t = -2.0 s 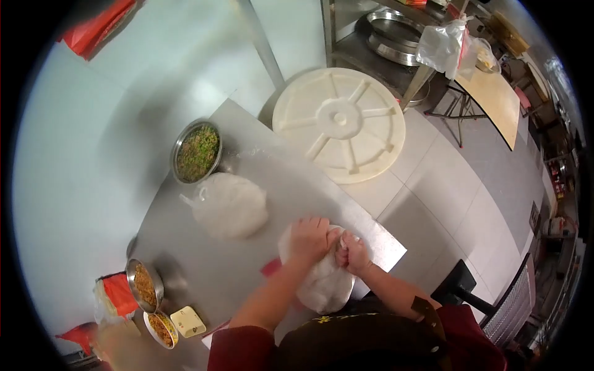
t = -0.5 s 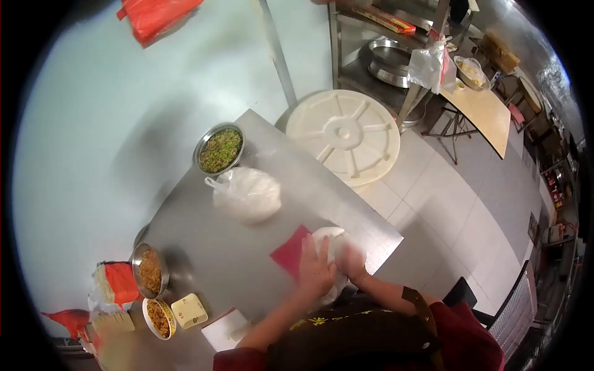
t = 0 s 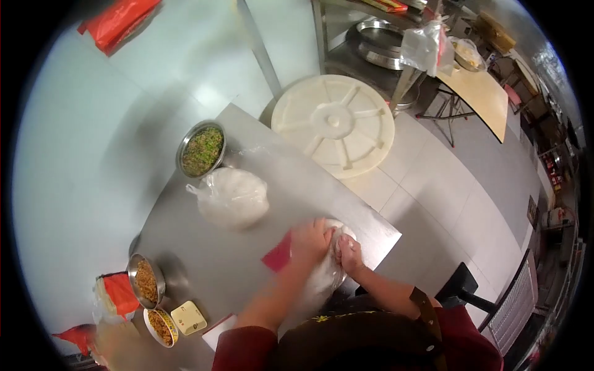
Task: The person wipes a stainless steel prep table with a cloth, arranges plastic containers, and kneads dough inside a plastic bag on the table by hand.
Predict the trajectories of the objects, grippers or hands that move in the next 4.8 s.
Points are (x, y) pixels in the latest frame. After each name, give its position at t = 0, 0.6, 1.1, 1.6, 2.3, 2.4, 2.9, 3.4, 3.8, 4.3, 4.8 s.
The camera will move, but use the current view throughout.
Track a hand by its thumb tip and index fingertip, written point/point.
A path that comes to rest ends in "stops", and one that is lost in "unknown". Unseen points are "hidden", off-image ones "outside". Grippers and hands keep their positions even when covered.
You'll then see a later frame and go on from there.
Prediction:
dough in a clear plastic bag: (327, 263) (325, 271) (319, 270) (325, 249) (323, 265) (326, 260) (336, 246) (334, 253) (314, 250) (316, 262) (313, 250)
left hand: (329, 231)/(322, 220) (297, 261)/(281, 250) (301, 243)/(289, 236) (316, 268)/(299, 248) (329, 236)/(325, 216) (333, 226)/(331, 209) (339, 201)/(333, 202) (316, 261)/(305, 239) (305, 267)/(290, 256) (317, 255)/(308, 233) (312, 220)/(305, 211)
right hand: (341, 236)/(337, 244) (325, 297)/(323, 295) (300, 247)/(304, 251) (322, 264)/(318, 262) (339, 234)/(333, 235) (341, 229)/(336, 231) (347, 203)/(345, 207) (324, 282)/(321, 284) (313, 257)/(317, 257) (334, 234)/(332, 245) (333, 214)/(331, 226)

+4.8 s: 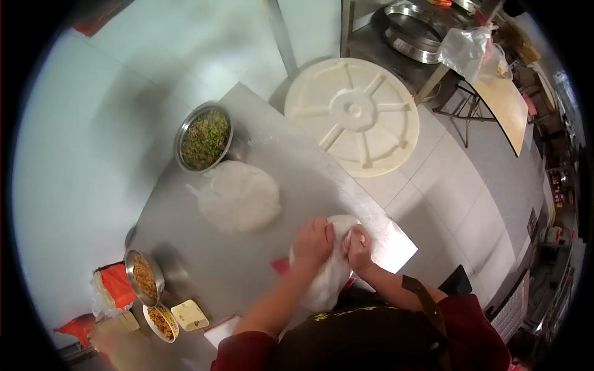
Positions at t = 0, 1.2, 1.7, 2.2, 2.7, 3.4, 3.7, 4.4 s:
dough in a clear plastic bag: (329, 264) (334, 285) (334, 292) (350, 281) (332, 288) (339, 268) (343, 277) (327, 292)
left hand: (330, 230)/(322, 220) (322, 271)/(323, 264) (328, 299)/(311, 290) (350, 249)/(349, 237) (315, 272)/(306, 254) (321, 237)/(317, 235) (309, 291)/(304, 271) (324, 310)/(301, 290)
right hand: (354, 228)/(350, 240) (334, 293)/(347, 264) (346, 275)/(348, 271) (356, 261)/(360, 259) (332, 273)/(331, 275) (318, 228)/(324, 232) (317, 301)/(335, 300) (332, 303)/(348, 300)

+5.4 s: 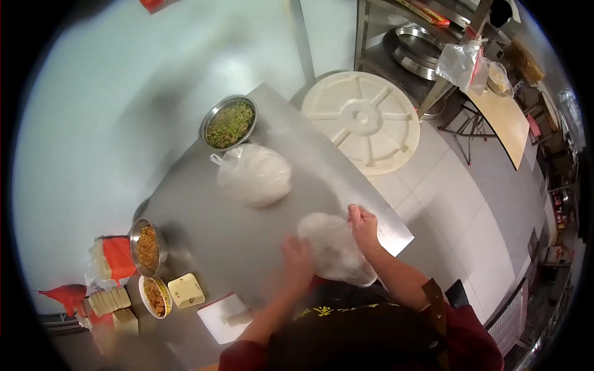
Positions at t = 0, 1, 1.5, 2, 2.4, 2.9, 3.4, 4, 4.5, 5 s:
dough in a clear plastic bag: (334, 249) (346, 254) (324, 260) (340, 253) (345, 243) (333, 257) (311, 258) (324, 234) (345, 265) (345, 249)
left hand: (303, 240)/(296, 239) (322, 260)/(317, 235) (314, 275)/(299, 263) (357, 231)/(358, 210) (371, 204)/(364, 201) (297, 229)/(294, 232) (282, 259)/(271, 249) (313, 229)/(295, 227) (347, 235)/(343, 220) (345, 208)/(340, 206)
right hand: (349, 211)/(346, 215) (320, 305)/(328, 288) (320, 281)/(332, 276) (346, 252)/(346, 256) (357, 235)/(361, 242) (337, 240)/(340, 241) (300, 280)/(313, 282) (319, 241)/(335, 244) (345, 233)/(347, 239) (347, 206)/(349, 211)

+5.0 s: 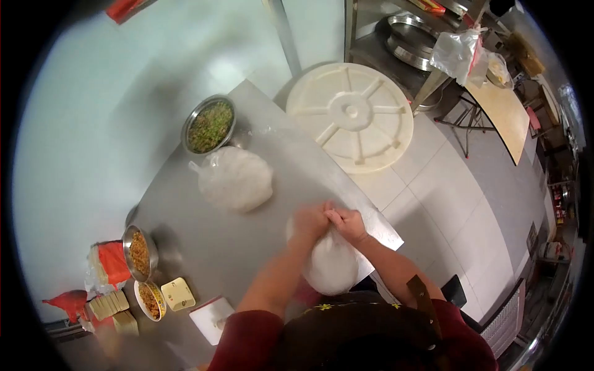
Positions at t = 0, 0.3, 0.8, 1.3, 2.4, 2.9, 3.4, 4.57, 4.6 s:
dough in a clear plastic bag: (328, 257) (318, 269) (317, 254) (327, 268) (268, 263) (268, 263) (281, 246) (281, 249) (280, 252)
red cleaning cloth: (305, 290) (305, 290) (305, 290) (305, 290) (248, 296) (255, 308) stops
left hand: (329, 212)/(324, 210) (296, 264)/(287, 243) (295, 253)/(282, 237) (328, 279)/(310, 253) (262, 291)/(242, 281) (263, 304)/(260, 299) (270, 273)/(256, 260) (265, 272)/(260, 272) (266, 276)/(261, 276)
right hand: (329, 213)/(332, 217) (297, 311)/(307, 296) (278, 270)/(293, 260) (356, 255)/(355, 266) (290, 303)/(272, 294) (266, 312)/(254, 307) (304, 240)/(304, 225) (326, 226)/(322, 220) (321, 231)/(316, 223)

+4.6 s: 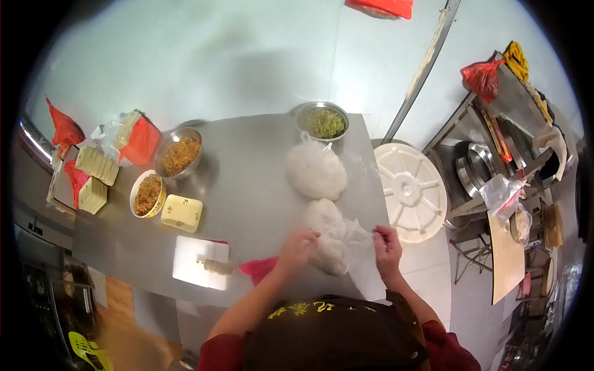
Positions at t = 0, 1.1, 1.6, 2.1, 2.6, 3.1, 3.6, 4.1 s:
red cleaning cloth: (260, 270) (264, 271) (263, 261) (284, 235) (389, 269) (394, 264) (364, 207) (363, 158)
left hand: (315, 244)/(312, 241) (281, 271)/(273, 263) (251, 265)/(259, 254) (270, 255)/(299, 235) (390, 294)/(388, 270) (399, 272)/(387, 258) (373, 208)/(369, 198) (383, 170)/(371, 156)
right hand: (375, 237)/(375, 231) (328, 257)/(326, 239) (267, 230)/(269, 216) (296, 218)/(285, 213) (397, 286)/(391, 269) (410, 264)/(408, 253) (429, 260)/(425, 259) (442, 227)/(440, 227)

